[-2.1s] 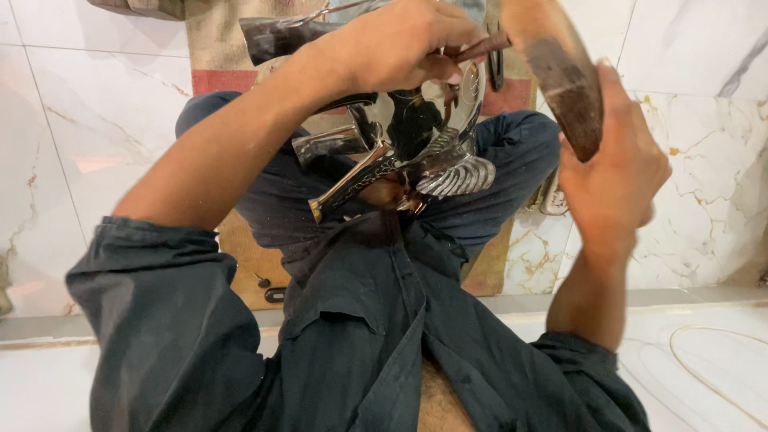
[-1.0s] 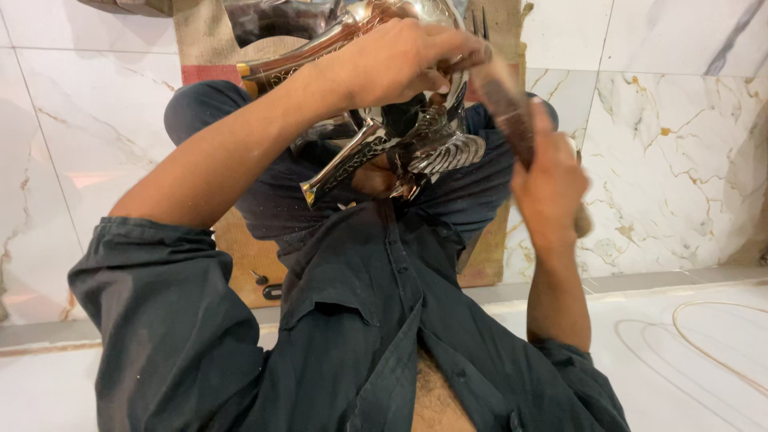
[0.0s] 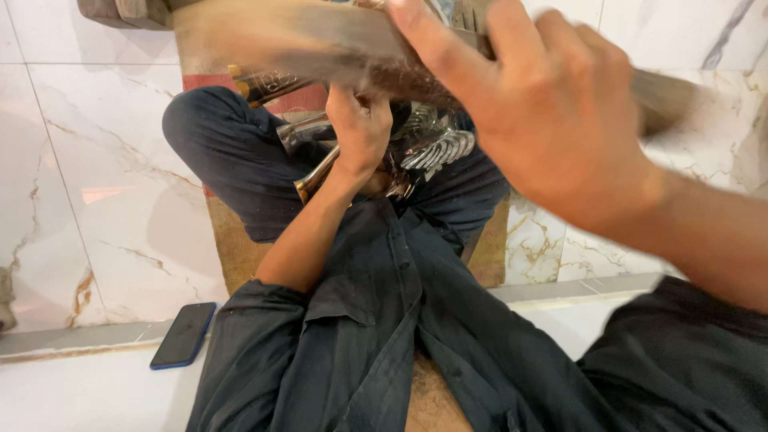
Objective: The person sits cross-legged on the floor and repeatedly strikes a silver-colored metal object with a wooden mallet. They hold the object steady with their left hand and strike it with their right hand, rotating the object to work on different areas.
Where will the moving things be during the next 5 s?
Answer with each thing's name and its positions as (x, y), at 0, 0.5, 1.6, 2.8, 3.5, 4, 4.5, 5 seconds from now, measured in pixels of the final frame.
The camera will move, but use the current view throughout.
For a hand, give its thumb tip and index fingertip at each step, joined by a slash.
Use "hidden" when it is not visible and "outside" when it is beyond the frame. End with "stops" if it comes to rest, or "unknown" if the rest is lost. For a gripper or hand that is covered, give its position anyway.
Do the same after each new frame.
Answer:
long wooden mallet stick: (426, 66) (567, 97) (598, 31) (346, 10) (545, 27) (528, 107) (507, 113) (584, 100)
small metal chisel: (414, 37) (415, 21) (418, 27) (355, 67) (399, 34) (447, 60) (425, 52) (432, 66)
left hand: (381, 79)/(373, 73) (433, 50)/(442, 14) (417, 56)/(427, 13) (381, 63)/(355, 54) (416, 50)/(410, 27) (432, 81)/(451, 52) (420, 73)/(434, 35) (423, 86)/(443, 60)
right hand: (501, 49)/(418, 18) (525, 123)/(577, 64) (556, 86)/(597, 5) outside (561, 46)/outside (521, 126)/(558, 88) (511, 152)/(522, 86) (530, 128)/(582, 80)

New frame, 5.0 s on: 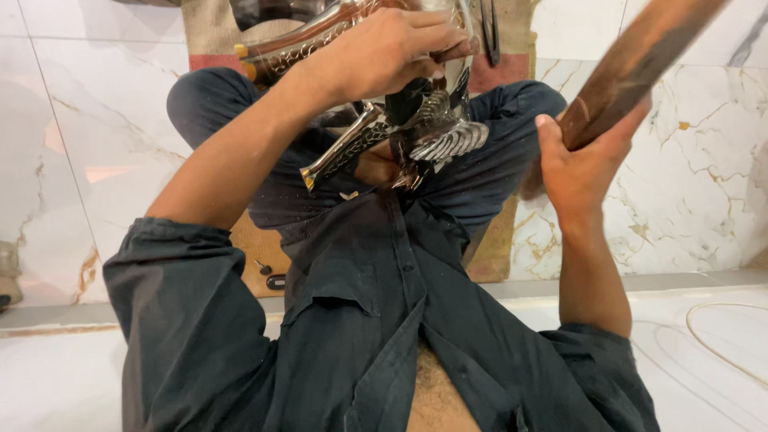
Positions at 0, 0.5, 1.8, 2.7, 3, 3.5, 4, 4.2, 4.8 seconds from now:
long wooden mallet stick: (606, 96) (535, 56) (447, 44) (533, 137) (573, 128) (606, 117) (599, 50) (585, 29) (354, 68)
small metal chisel: (446, 54) (400, 49) hidden (466, 94) (470, 26) (461, 60) (435, 28) (407, 32) (390, 47)
left hand: (436, 74)/(459, 47) (412, 60)/(405, 36) (405, 58)/(389, 49) (446, 104)/(484, 88) (448, 62)/(479, 34) (440, 77)/(477, 52) (421, 55)/(436, 24) (412, 51)/(411, 23) (384, 78)/(376, 76)
right hand: (545, 123)/(605, 75) (565, 78)/(543, 17) (515, 56)/(461, 13) (528, 144)/(568, 125) (524, 149)/(582, 118) (560, 122)/(641, 101) (580, 96)/(607, 17) (585, 80)/(586, 17) (432, 43)/(362, 17)

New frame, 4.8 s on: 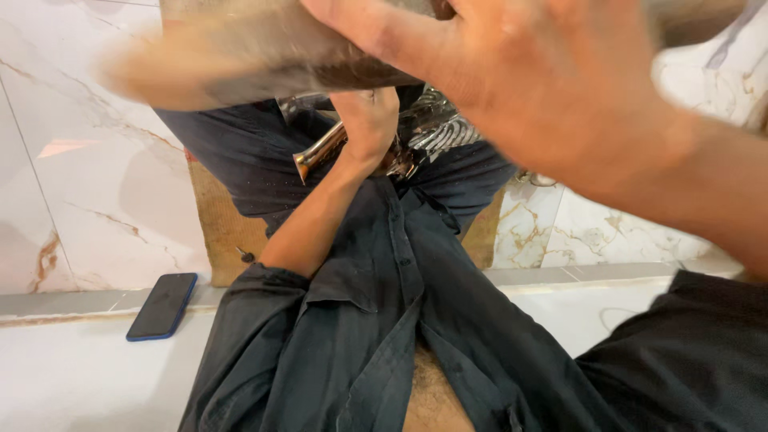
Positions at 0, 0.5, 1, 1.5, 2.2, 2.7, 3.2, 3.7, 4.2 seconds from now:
silver metal elephant figurine: (414, 106) (414, 106) (414, 106) (414, 106) (414, 106) (414, 106) (433, 18) (425, 32) (441, 9)
long wooden mallet stick: (384, 42) outside outside (624, 33) (541, 134) (505, 127) (525, 115) (522, 114) (552, 101)
small metal chisel: (400, 23) (383, 35) (390, 47) (431, 55) (481, 64) outside outside outside outside
left hand: (388, 57)/(379, 55) (409, 39)/(383, 20) (423, 33)/(404, 19) (459, 34)/outside (457, 77)/(495, 57) unknown
right hand: (475, 20)/outside (542, 5)/outside (602, 10)/outside (633, 68)/outside (517, 144)/(565, 126) (493, 157)/(531, 111) (483, 138)/(525, 84) (474, 134)/(518, 73) (520, 100)/(574, 52)

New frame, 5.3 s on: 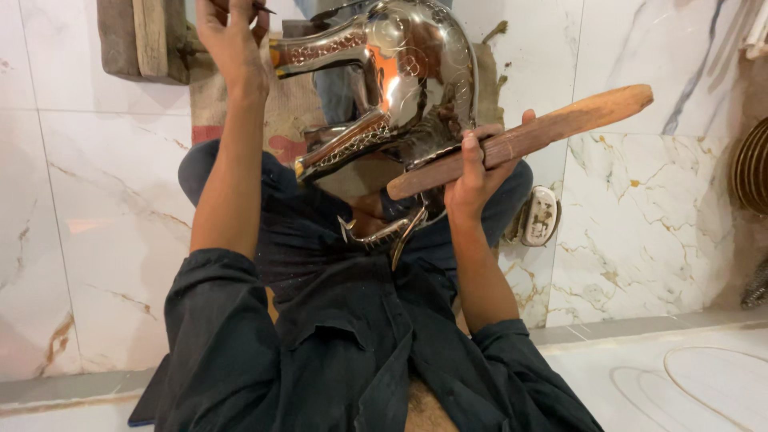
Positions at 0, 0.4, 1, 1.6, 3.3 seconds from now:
silver metal elephant figurine: (418, 86) (417, 125) (425, 153) stops
long wooden mallet stick: (518, 142) (515, 161) (553, 163) (544, 147) (541, 202)
small metal chisel: (246, 6) (261, 108) (448, 105) (429, 104) (471, 129)
left hand: outside (279, 105)/(266, 91) (444, 127)/(452, 94) (433, 124)/(434, 98) (458, 138)/(492, 124)
right hand: (469, 138)/(531, 114) (468, 160)/(525, 135) (529, 185)/(578, 145) (556, 155)/(557, 110) (522, 212)/(585, 193)

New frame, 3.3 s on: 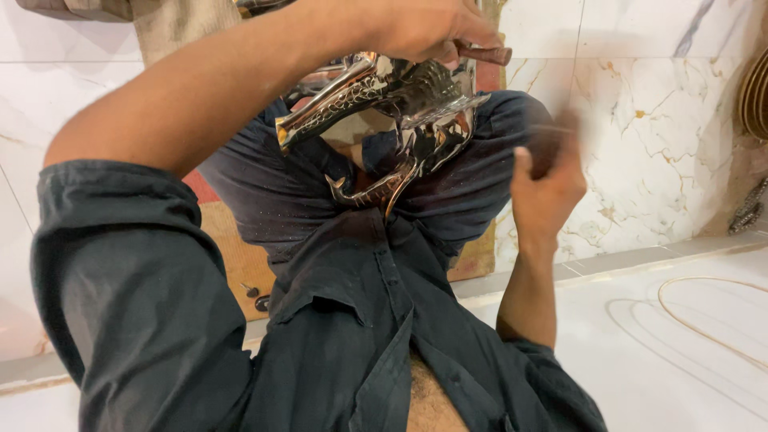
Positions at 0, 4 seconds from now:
long wooden mallet stick: (550, 138) (558, 114)
small metal chisel: (473, 53) (451, 53)
left hand: (457, 66)/(498, 45) (438, 71)/(450, 48)
right hand: (527, 151)/(600, 125) (546, 136)/(583, 80)

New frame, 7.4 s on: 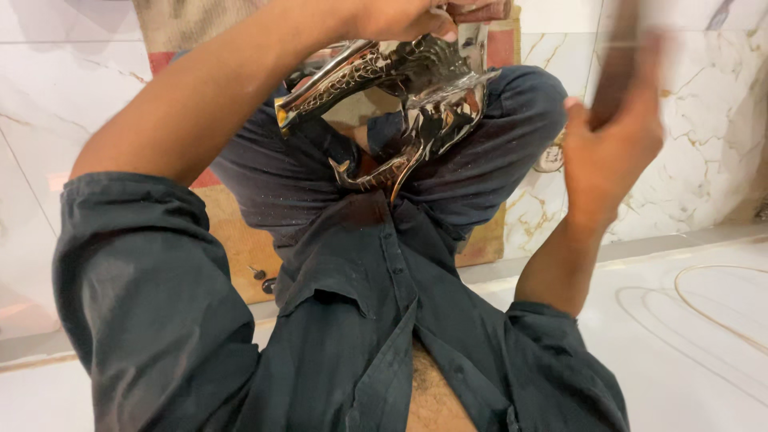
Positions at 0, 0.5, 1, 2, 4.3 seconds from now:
long wooden mallet stick: (614, 78) (607, 56) (636, 61) (709, 75) (568, 137)
small metal chisel: (470, 14) (435, 12) (418, 19) (383, 32) hidden
left hand: (455, 38)/(459, 25) (432, 21)/(432, 19) unknown
right hand: (567, 116)/(636, 55) (562, 98)/(612, 18) (573, 72)/(577, 5) (561, 81)/(574, 36) (508, 161)/(589, 134)

